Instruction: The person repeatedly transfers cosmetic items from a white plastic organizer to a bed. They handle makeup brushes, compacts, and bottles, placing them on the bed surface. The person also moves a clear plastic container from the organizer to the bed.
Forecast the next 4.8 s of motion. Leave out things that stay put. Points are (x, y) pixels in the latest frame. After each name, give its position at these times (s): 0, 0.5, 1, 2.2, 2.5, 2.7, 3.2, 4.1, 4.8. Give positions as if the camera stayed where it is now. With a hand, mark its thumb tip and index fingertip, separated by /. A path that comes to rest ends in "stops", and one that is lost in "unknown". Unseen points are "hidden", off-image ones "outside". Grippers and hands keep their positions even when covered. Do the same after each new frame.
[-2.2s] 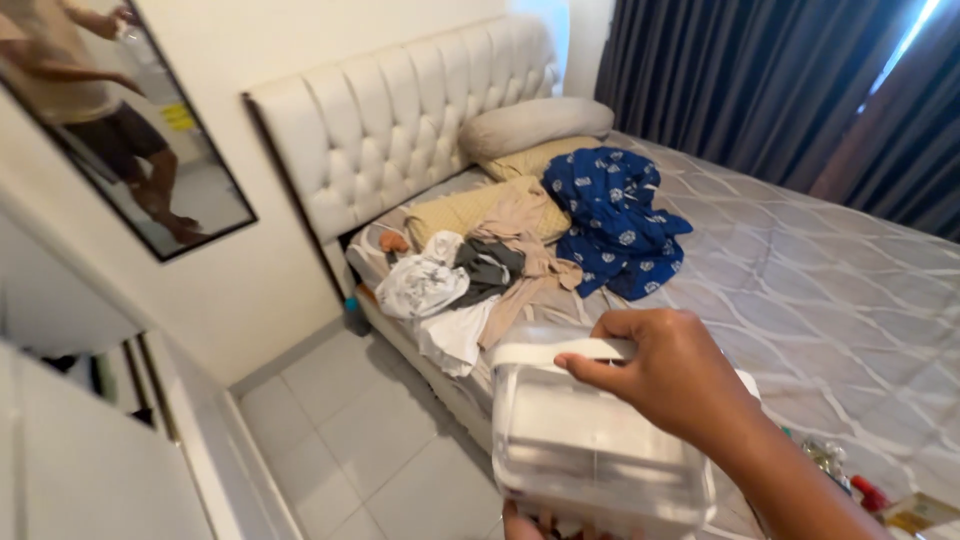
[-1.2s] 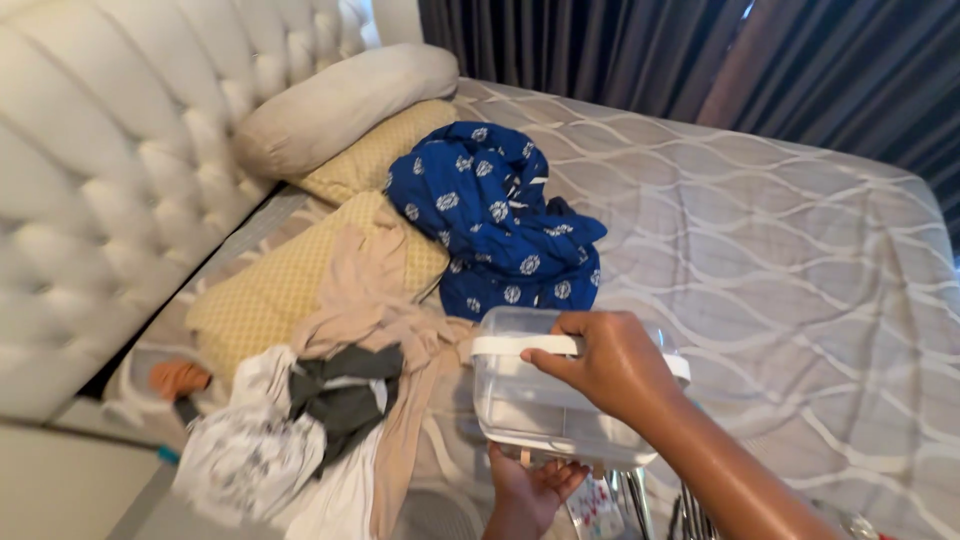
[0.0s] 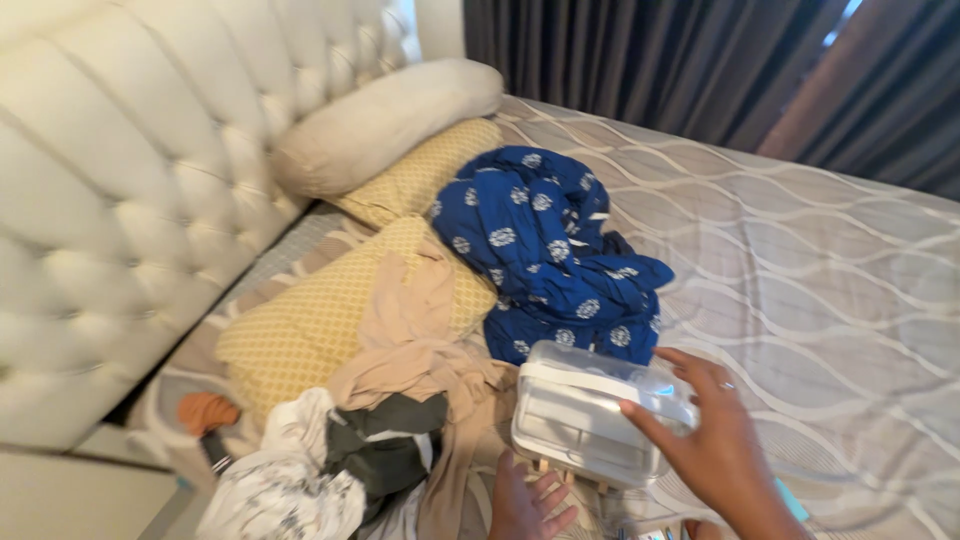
left hand: (504, 449)/(526, 464) outside/(441, 538) unknown
right hand: (620, 405)/(657, 350) (650, 479)/(652, 396) outside unknown

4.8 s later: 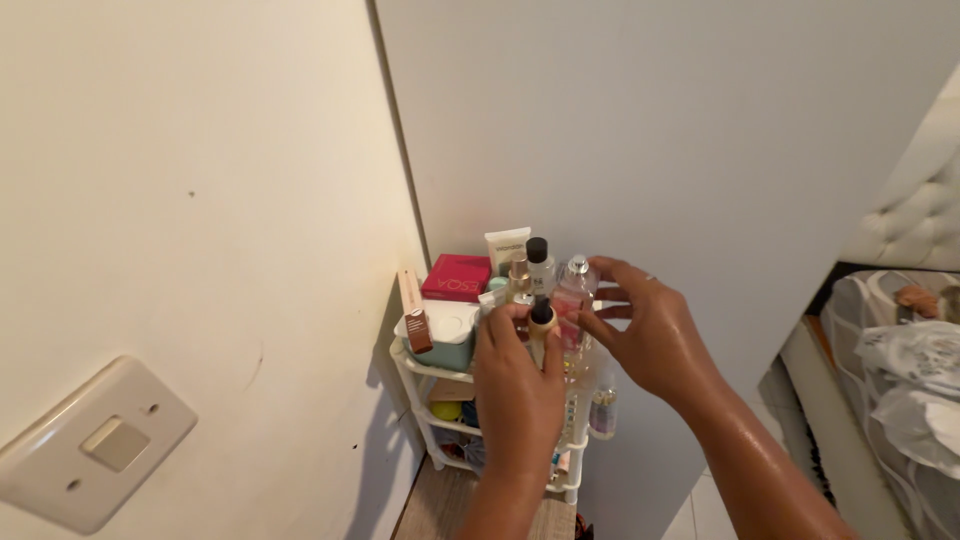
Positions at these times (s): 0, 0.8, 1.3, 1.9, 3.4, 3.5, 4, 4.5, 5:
pink perfume bottle: (573, 305) outside outside outside outside stops
beige foundation bottle with black pump: (543, 330) outside outside outside outside stops
left hand: (558, 330)/(528, 315) outside outside outside outside outside outside outside/(946, 313) (932, 431)/(861, 396)
right hand: (579, 310)/(594, 262) outside outside outside outside outside outside outside (903, 410)/(889, 332)

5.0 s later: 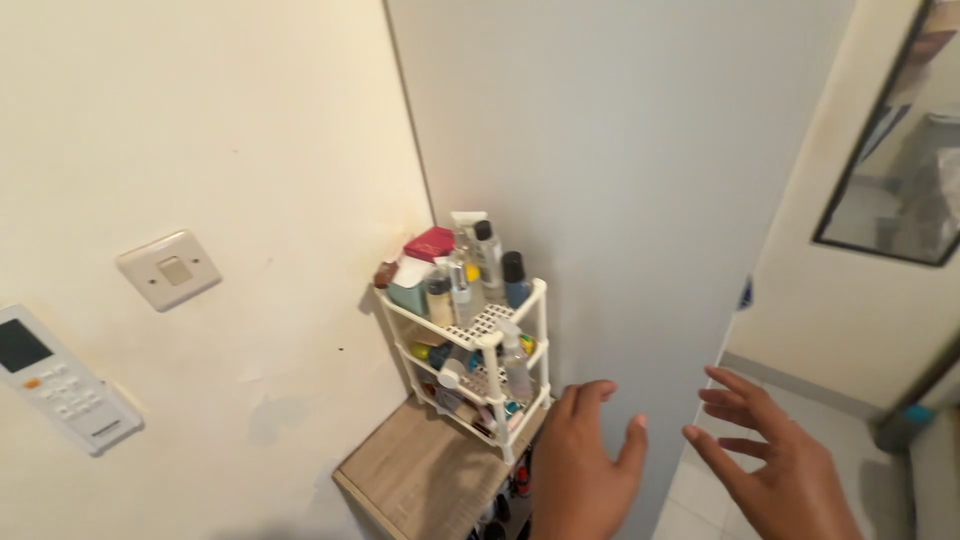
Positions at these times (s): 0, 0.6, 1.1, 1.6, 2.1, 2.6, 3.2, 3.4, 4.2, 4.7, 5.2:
cream bottle with dark top and clear cap: (439, 299) (439, 299) (437, 276) (433, 252) (588, 301) (844, 394) outside outside outside outside outside
frosted bottle with silver cap: (461, 295) (461, 295) (451, 305) (488, 265) (661, 297) outside outside outside outside outside outside
left hand: (640, 422)/(611, 389) (404, 343)/(385, 315) (429, 317)/(415, 282) (453, 266)/(430, 230) (611, 309)/(580, 258) (879, 419)/(847, 342) outside outside outside outside outside
right hand: (690, 428)/(715, 368) (439, 348)/(457, 302) (439, 324)/(457, 309) (469, 284)/(496, 264) (641, 318)/(673, 300) (948, 443)/outside outside outside outside outside outside

